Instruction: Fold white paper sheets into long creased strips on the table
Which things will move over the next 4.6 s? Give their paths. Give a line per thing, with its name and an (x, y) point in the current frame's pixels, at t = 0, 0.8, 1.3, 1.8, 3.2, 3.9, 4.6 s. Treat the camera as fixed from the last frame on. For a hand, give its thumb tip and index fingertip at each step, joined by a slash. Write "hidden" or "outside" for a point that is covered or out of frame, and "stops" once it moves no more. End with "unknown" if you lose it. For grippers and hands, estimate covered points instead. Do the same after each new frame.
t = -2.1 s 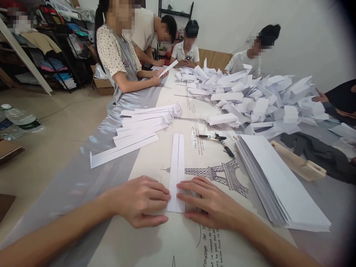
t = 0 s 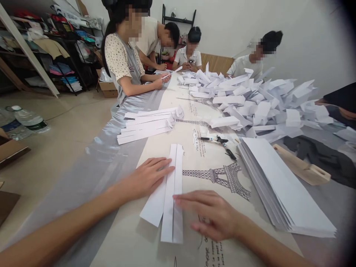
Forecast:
white folded paper strip with center seam: (174, 190) (177, 200) (179, 199) (185, 196) (182, 193) stops
white folded paper strip: (159, 193) (161, 200) (167, 201) (171, 201) hidden hidden hidden
left hand: (163, 175)/(176, 169) (162, 212)/(174, 169) (159, 240)/(181, 188) (166, 237)/(182, 182) unknown
right hand: (193, 224)/(177, 203) (185, 173)/(180, 166) (190, 170)/(183, 165) (191, 170)/(183, 162) (184, 169)/(178, 159) stops

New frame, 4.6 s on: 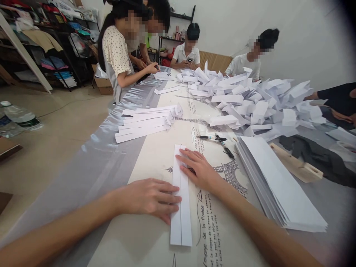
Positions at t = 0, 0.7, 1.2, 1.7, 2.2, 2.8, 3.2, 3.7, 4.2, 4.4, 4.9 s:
white folded paper strip with center seam: (181, 191) (183, 191) (201, 193) (199, 183) (199, 165) (197, 165) (198, 165) (197, 165) (197, 165) (197, 164) (193, 165)
left hand: (170, 224)/(179, 215) (174, 214)/(183, 210) (156, 155)/(160, 155) (160, 161)/(165, 162) (157, 166)/(160, 165) (157, 167)/(163, 168) (155, 167)/(165, 169) (157, 168)/(164, 169) (155, 165)/(161, 167) (161, 172)/(167, 166) (155, 164)/(165, 163)
right hand: (183, 167)/(176, 157) (183, 166)/(175, 159) (180, 178)/(175, 169) (182, 175)/(170, 174) (181, 171)/(168, 171) (180, 170)/(169, 166) (180, 172)/(169, 170) (180, 172)/(170, 171) (180, 171)/(171, 171) (180, 171)/(171, 172) (201, 173)/(192, 172)

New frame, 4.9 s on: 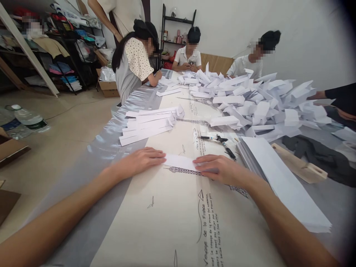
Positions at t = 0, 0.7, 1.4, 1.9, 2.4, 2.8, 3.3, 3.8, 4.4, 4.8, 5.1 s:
white folded paper strip with center seam: (195, 165) (190, 164) (192, 166) (189, 171) (184, 173) (179, 170) (179, 169) (180, 165) stops
left hand: (157, 163)/(167, 163) (153, 159)/(163, 159) (156, 159)/(163, 157) (163, 160)/(167, 158) (176, 163)/(172, 154) (175, 155)/(177, 146) (177, 166)/(176, 166) (182, 196)/(179, 200) (182, 200)/(178, 204) (180, 196)/(174, 202) (179, 193)/(175, 201)
right hand: (202, 173)/(193, 171) (229, 171)/(202, 173) (215, 173)/(208, 179) (213, 185)/(211, 190) (199, 196)/(193, 198) (186, 193)/(179, 194) (189, 194)/(181, 196) (190, 199)/(185, 199) (194, 201)/(192, 205) (192, 195)/(192, 201) (192, 193)/(193, 201)

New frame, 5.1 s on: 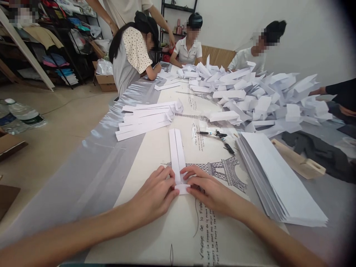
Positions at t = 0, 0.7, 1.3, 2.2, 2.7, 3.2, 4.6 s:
left hand: (176, 189)/(172, 196) (179, 194)/(178, 196) (178, 189)/(175, 196) (178, 189)/(171, 195) (179, 190)/(170, 193) (179, 196)/(184, 194) (175, 199)/(177, 197)
right hand: (189, 188)/(190, 196) (189, 197)/(190, 198) (189, 191)/(192, 198) (190, 189)/(198, 198) (190, 189)/(195, 195) (192, 185)/(190, 190) (198, 198)/(191, 200)

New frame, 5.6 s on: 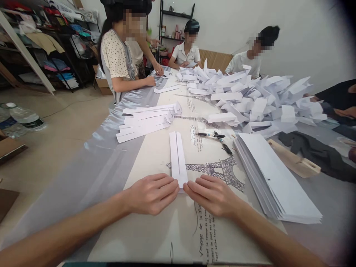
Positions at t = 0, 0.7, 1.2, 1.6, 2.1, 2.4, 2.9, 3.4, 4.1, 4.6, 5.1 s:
white folded paper strip with center seam: (178, 161) (177, 158) (179, 146) (184, 156) (201, 158) (187, 148) (179, 150) (175, 151) stops
left hand: (175, 193)/(180, 192) (183, 184)/(173, 197) (183, 189)/(183, 197) (183, 194)/(182, 201) (166, 165)/(162, 174) (155, 146)/(154, 152) (149, 141)/(144, 151) (148, 141)/(141, 152) (152, 149)/(147, 141) (149, 144)/(149, 140) (151, 147)/(149, 143)
right hand: (191, 190)/(185, 193) (190, 190)/(184, 192) (183, 185)/(180, 182) (182, 186)/(181, 186) (212, 151)/(209, 156) (214, 149)/(215, 158) (207, 153)/(211, 162) (205, 158)/(202, 161) (205, 156)/(201, 155) (207, 154)/(205, 157) (207, 155)/(205, 156)

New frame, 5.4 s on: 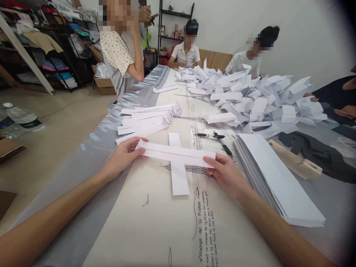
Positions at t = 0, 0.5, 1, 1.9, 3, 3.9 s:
left hand: (149, 149)/(148, 143) (149, 151)/(149, 146) (149, 150)/(149, 145) (153, 154)/(150, 158) (182, 186)/(182, 192) (180, 193)/(175, 202)
right hand: (205, 158)/(202, 158) (208, 155)/(205, 152) (206, 157)/(204, 156) (207, 155)/(207, 148) (178, 183)/(184, 192) (179, 197)/(177, 198)

